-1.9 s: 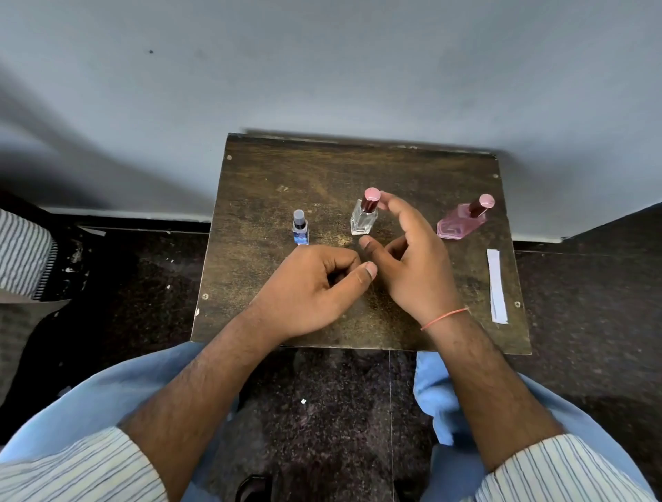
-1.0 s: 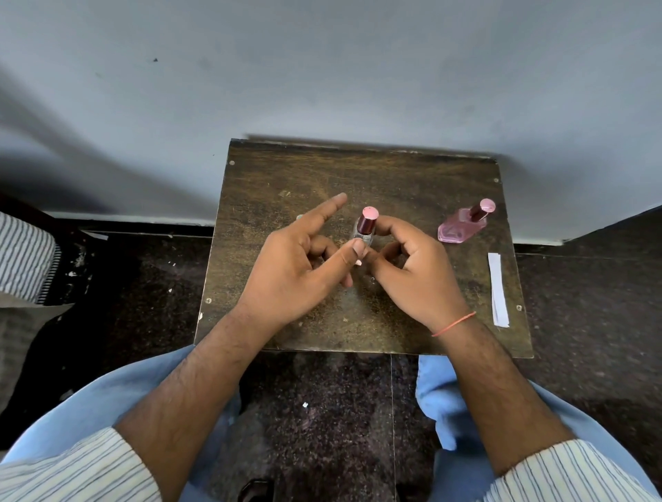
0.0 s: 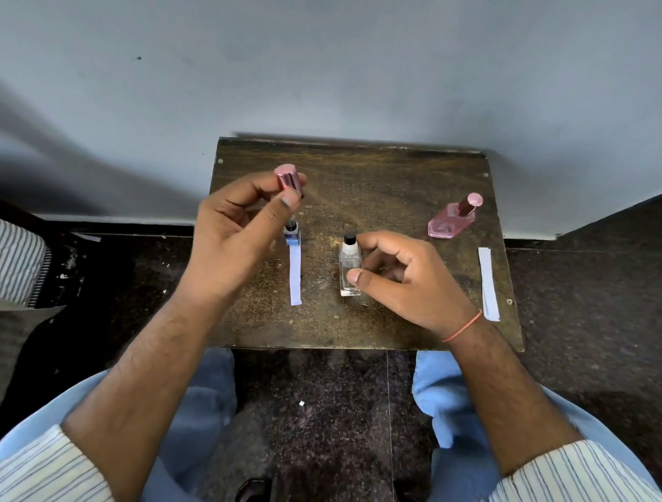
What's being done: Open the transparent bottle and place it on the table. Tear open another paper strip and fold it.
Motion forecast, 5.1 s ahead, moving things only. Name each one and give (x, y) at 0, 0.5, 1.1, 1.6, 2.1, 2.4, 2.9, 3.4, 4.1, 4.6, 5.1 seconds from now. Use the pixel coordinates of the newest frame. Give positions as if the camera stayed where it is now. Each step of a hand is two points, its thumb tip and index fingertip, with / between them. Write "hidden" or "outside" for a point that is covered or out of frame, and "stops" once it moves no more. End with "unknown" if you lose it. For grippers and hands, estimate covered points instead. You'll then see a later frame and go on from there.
clear glass perfume bottle: (350, 269) (350, 257) (348, 253) (350, 253) (366, 249) (372, 248) stops
pink bottle cap: (289, 178) (264, 229) (259, 261) (251, 263) stops
white paper strip: (488, 284) (488, 284) (488, 284) (488, 284) (488, 284) (488, 284) (488, 284) (489, 284) (446, 299) (403, 302) (356, 305)
left hand: (290, 197)/(294, 183) (265, 245)/(263, 225) (264, 276)/(259, 257) (267, 279)/(254, 241) (296, 229)/(285, 238) (347, 240)/(337, 255) (394, 245)/(366, 280) (415, 250)/(389, 282) (410, 290)/(383, 324) (429, 308)/(407, 327) (380, 284)/(385, 314)
right hand: (353, 273)/(348, 247) (353, 257)/(347, 230) (352, 254)/(349, 224) (353, 258)/(352, 227) (369, 258)/(367, 226) (381, 266)/(380, 223) (476, 280)/(490, 264) (487, 298)/(489, 270) (455, 297)/(448, 298) (414, 307)/(419, 310) (430, 286)/(434, 293)

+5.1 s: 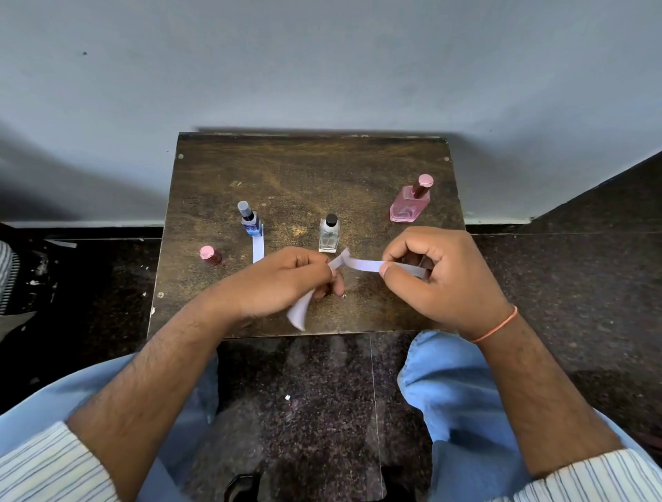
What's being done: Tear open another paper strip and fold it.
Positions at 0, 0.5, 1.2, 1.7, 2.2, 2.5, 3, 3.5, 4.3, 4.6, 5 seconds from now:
white paper strip: (383, 267) (371, 237) (383, 227) (430, 202) (362, 241) (348, 256) (351, 314) (346, 326) (332, 321) (324, 319) (307, 267)
white paper strip: (312, 289) (339, 254) (340, 262) (311, 297) (302, 261) (299, 257) (324, 285) (379, 268) (450, 267) (447, 270) (444, 266)
left hand: (335, 268)/(343, 297) (339, 259)/(343, 302) (334, 265)/(341, 307) (332, 280)/(338, 319) (318, 232)/(355, 251) (317, 229)/(347, 257) (339, 271)/(363, 290) (352, 287)/(367, 302) (339, 312)/(360, 290) (329, 311)/(353, 284) (308, 259)/(317, 225)
right hand: (384, 266)/(388, 273) (369, 247)/(378, 243) (387, 227)/(390, 232) (434, 200)/(433, 205) (366, 265)/(369, 256) (358, 282)/(359, 271) (361, 256)/(359, 243) (406, 239)/(405, 229) (441, 240)/(439, 224) (434, 230)/(443, 229) (328, 276)/(326, 294)

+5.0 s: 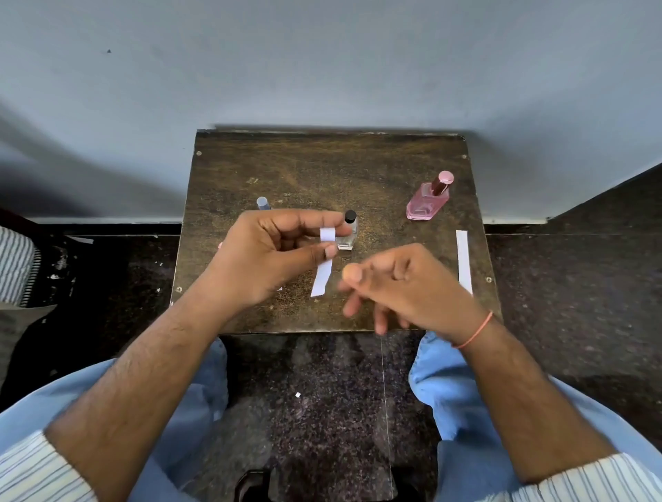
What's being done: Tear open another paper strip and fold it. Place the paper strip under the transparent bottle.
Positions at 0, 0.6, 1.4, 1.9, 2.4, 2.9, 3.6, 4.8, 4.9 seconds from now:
clear glass perfume bottle: (348, 233) (348, 233) (348, 233) (348, 233) (354, 238) (367, 238) (373, 243) (366, 244) (368, 245)
white paper strip: (326, 263) (328, 235) (332, 265) (301, 233) (303, 229) (317, 231) (324, 245) stops
left hand: (327, 255)/(336, 222) (319, 237)/(313, 190) (331, 281)/(336, 267) (306, 226)/(313, 238) (304, 220)/(316, 229) (316, 222)/(329, 231) (324, 235)/(330, 245) stops
right hand: (348, 272)/(344, 291) (346, 257)/(343, 255) (342, 264)/(340, 258) (346, 246)/(354, 206) (351, 227)/(350, 221) (382, 210)/(341, 228) (391, 195)/(358, 232) (372, 212)/(370, 256) (374, 213)/(377, 257)

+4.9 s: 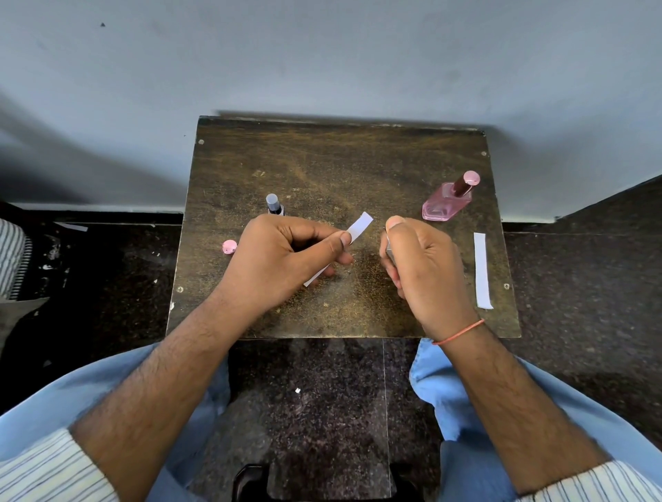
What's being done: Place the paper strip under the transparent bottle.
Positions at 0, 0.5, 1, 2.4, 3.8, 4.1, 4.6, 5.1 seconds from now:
clear glass perfume bottle: (390, 253) (393, 253) (391, 252) (417, 254) (387, 278) (398, 261) (381, 222) (371, 214)
white paper strip: (339, 247) (338, 247) (338, 248) (354, 227) (359, 264) stops
left hand: (339, 238)/(343, 247) (338, 238)/(343, 247) (339, 238)/(344, 246) (341, 219)/(337, 225) (361, 265)/(359, 227) (361, 263)/(360, 223) (361, 255)/(359, 217) (361, 256)/(357, 216)
right hand: (395, 216)/(394, 261) (395, 216)/(389, 258) (393, 216)/(383, 257) (372, 262)/(383, 271) (349, 290)/(367, 295) (376, 257)/(383, 244) (382, 231)/(390, 210) (377, 221)/(382, 196)

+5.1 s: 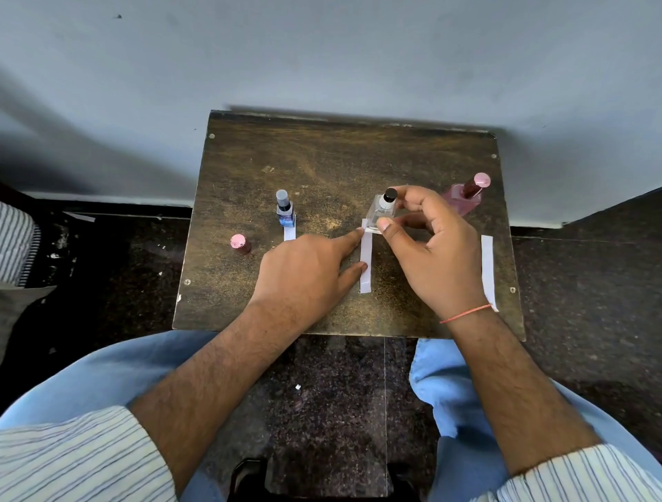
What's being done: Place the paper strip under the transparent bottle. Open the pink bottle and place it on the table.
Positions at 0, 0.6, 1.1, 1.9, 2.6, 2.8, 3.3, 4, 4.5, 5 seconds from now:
pink bottle cap: (240, 243) (240, 243) (239, 243) (347, 213) (408, 188) (402, 186) (386, 198) (383, 198) stops
left hand: (368, 254)/(365, 215) (289, 211)/(267, 237) (250, 256)/(245, 234) (350, 234)/(347, 216) (385, 226)/(360, 158) (382, 227)/(365, 175) (374, 219)/(371, 192) (370, 262)/(355, 195) (370, 273)/(356, 198) (373, 271)/(353, 197)
right hand: (386, 220)/(392, 195) (376, 223)/(387, 187) (375, 224)/(397, 180) (382, 227)/(402, 187) (412, 199)/(421, 178) (409, 197)/(417, 173) (393, 206)/(394, 184) (382, 212)/(403, 165) (376, 226)/(384, 189) (368, 228)/(383, 187)

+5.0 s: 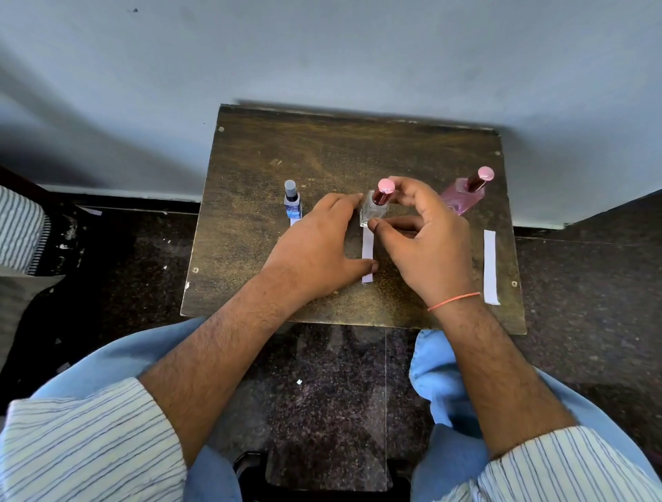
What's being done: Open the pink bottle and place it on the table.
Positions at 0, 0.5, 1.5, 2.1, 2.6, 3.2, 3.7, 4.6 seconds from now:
white paper strip: (490, 267) (507, 267) (531, 267) (485, 274) (454, 266) (445, 253) (437, 249) (443, 244)
white paper strip: hidden hidden hidden hidden (414, 270) (400, 265) (398, 260) (404, 255)
left hand: (377, 262)/(359, 190) (384, 298)/(371, 285) (456, 303)/(445, 301) (435, 273)/(438, 278) (417, 263)/(415, 267) (404, 258)/(396, 265) (402, 246)/(407, 248) (394, 247)/(390, 259)
right hand: (373, 219)/(388, 180) (387, 233)/(406, 232) (500, 266)/(518, 245) (456, 282)/(451, 253) (435, 273)/(427, 250) (433, 248)/(420, 233) (428, 256)/(414, 224) (431, 250)/(422, 230)

